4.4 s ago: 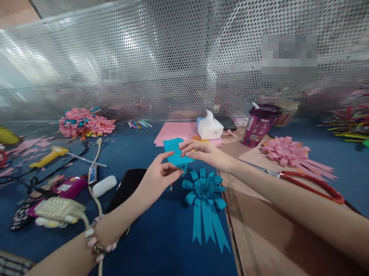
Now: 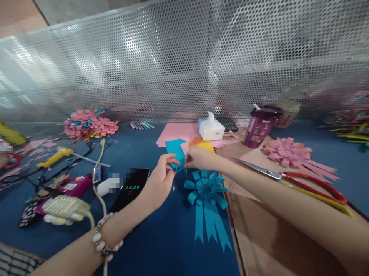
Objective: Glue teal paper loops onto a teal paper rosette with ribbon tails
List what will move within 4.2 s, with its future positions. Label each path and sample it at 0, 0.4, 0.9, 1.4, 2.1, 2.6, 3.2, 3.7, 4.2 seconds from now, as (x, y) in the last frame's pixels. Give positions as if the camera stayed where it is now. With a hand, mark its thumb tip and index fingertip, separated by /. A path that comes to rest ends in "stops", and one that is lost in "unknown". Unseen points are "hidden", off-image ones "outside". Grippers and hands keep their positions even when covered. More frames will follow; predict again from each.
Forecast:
small teal paper loop: (179, 167) (181, 168) (179, 160) (182, 160) (181, 166) (186, 166) stops
left hand: (171, 169)/(175, 157) (176, 166)/(176, 155) (176, 159)/(178, 159) (182, 165)/(185, 161) (184, 170)/(174, 152) (183, 170)/(179, 156) (183, 170)/(180, 158) (182, 170)/(182, 159) (182, 170)/(183, 160)
right hand: (186, 167)/(187, 165) (185, 168)/(186, 168) (180, 155)/(181, 155) (185, 156)/(185, 158) (180, 165)/(185, 165) (192, 175)/(193, 174) stops

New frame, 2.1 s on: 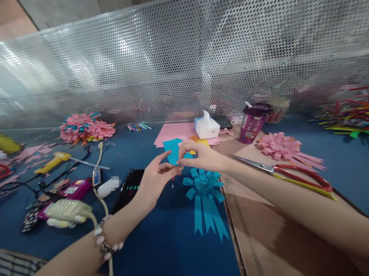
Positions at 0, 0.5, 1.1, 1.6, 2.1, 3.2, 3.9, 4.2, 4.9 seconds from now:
small teal paper loop: (178, 164) (184, 164) (184, 164) (185, 164) (184, 163) (185, 164) (177, 168) (176, 169) (173, 158)
left hand: (182, 167)/(172, 151) (181, 167)/(176, 155) (180, 168)/(178, 157) (180, 167)/(180, 157) (180, 167)/(181, 159) (180, 168)/(182, 160) (170, 159)/(168, 152) (167, 158)/(165, 151) (175, 159)/(178, 158)
right hand: (178, 163)/(182, 162) (190, 172)/(191, 171) (188, 172)/(190, 172) (189, 170)/(190, 170) (189, 172)/(190, 171) (186, 174)/(188, 175) (181, 160)/(182, 161) (178, 167)/(179, 166) (176, 153)/(177, 153)

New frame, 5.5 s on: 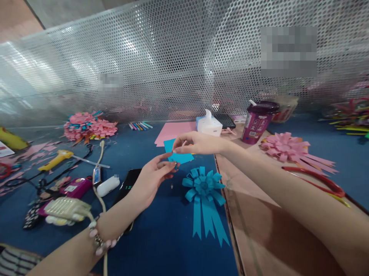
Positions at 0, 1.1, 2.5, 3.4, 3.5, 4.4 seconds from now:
small teal paper loop: (172, 158) (175, 165) hidden hidden hidden hidden
left hand: (176, 162)/(174, 155) (176, 172)/(180, 159) (169, 166)/(173, 156) (170, 164)/(174, 155) (170, 163)/(174, 155) (172, 166)/(176, 157)
right hand: (176, 152)/(174, 152) (185, 177)/(185, 181) (182, 178)/(185, 186) (182, 178)/(182, 183) unknown

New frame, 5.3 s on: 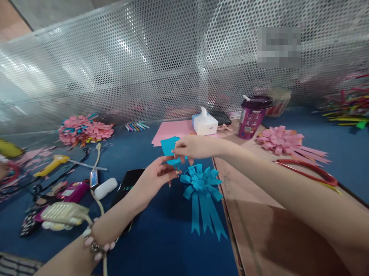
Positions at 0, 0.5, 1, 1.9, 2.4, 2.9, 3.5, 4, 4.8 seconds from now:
left hand: (180, 171)/(178, 157) (181, 174)/(180, 166) (177, 169)/(168, 151) (178, 174)/(178, 158) (186, 195)/(183, 163) (188, 199)/(181, 165) (187, 197)/(175, 156) stops
right hand: (174, 155)/(177, 161) (174, 165)/(167, 168) (175, 162)/(175, 162) (180, 176)/(180, 177) (183, 176)/(183, 177) (184, 175)/(184, 175) (183, 175)/(182, 176) (180, 172)/(182, 174) (184, 175)/(182, 178)

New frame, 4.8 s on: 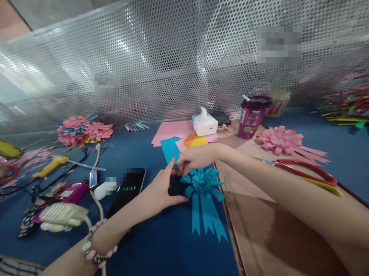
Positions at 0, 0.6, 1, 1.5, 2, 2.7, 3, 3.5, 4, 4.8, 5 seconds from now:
small teal paper loop: hidden hidden hidden hidden hidden (185, 183) (184, 183) (172, 185) (174, 184) (185, 176) (185, 178)
left hand: (187, 198)/(176, 157) (189, 197)/(171, 153) (189, 196)/(170, 153) (187, 196)/(173, 154) (184, 184)/(176, 166) (183, 183)/(179, 186) (181, 182)/(177, 186) (170, 181)/(166, 185) (169, 180)/(168, 184) (182, 180)/(187, 174) (183, 183)/(189, 177)
right hand: (184, 176)/(182, 178) (182, 175)/(182, 179) (184, 177)/(183, 180) (182, 180)/(183, 183) (191, 155)/(182, 157) (230, 161)/(220, 156) (201, 165)/(199, 163) (191, 161)/(192, 160) (177, 174)/(179, 174) (200, 167)/(201, 165) (202, 171)/(204, 170)

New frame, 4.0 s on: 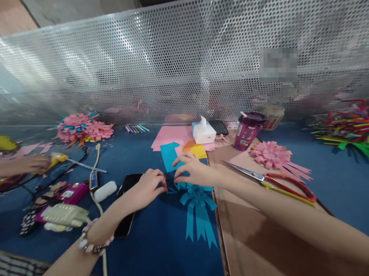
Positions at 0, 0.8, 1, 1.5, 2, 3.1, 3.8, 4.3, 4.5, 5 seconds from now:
small teal paper loop: (172, 191) (182, 185) (183, 186) (183, 185) (183, 186) (181, 191) (179, 187) (179, 187) (181, 186) (183, 189)
left hand: (167, 187)/(166, 190) (179, 189)/(184, 183) (180, 191)/(186, 185) (178, 181)/(183, 178) (181, 190)/(181, 183) (175, 186)/(179, 185) (172, 186)/(181, 184) (174, 185)/(181, 183) (177, 186)/(182, 182) (185, 191)/(184, 179)
right hand: (175, 182)/(176, 182) (197, 177)/(198, 174) (198, 180)/(200, 180) (201, 178)/(202, 180) (185, 178)/(184, 181) (183, 184)/(183, 185) (185, 163)/(185, 163) (194, 164)/(193, 165) (196, 162)/(193, 163) (182, 174)/(173, 172)

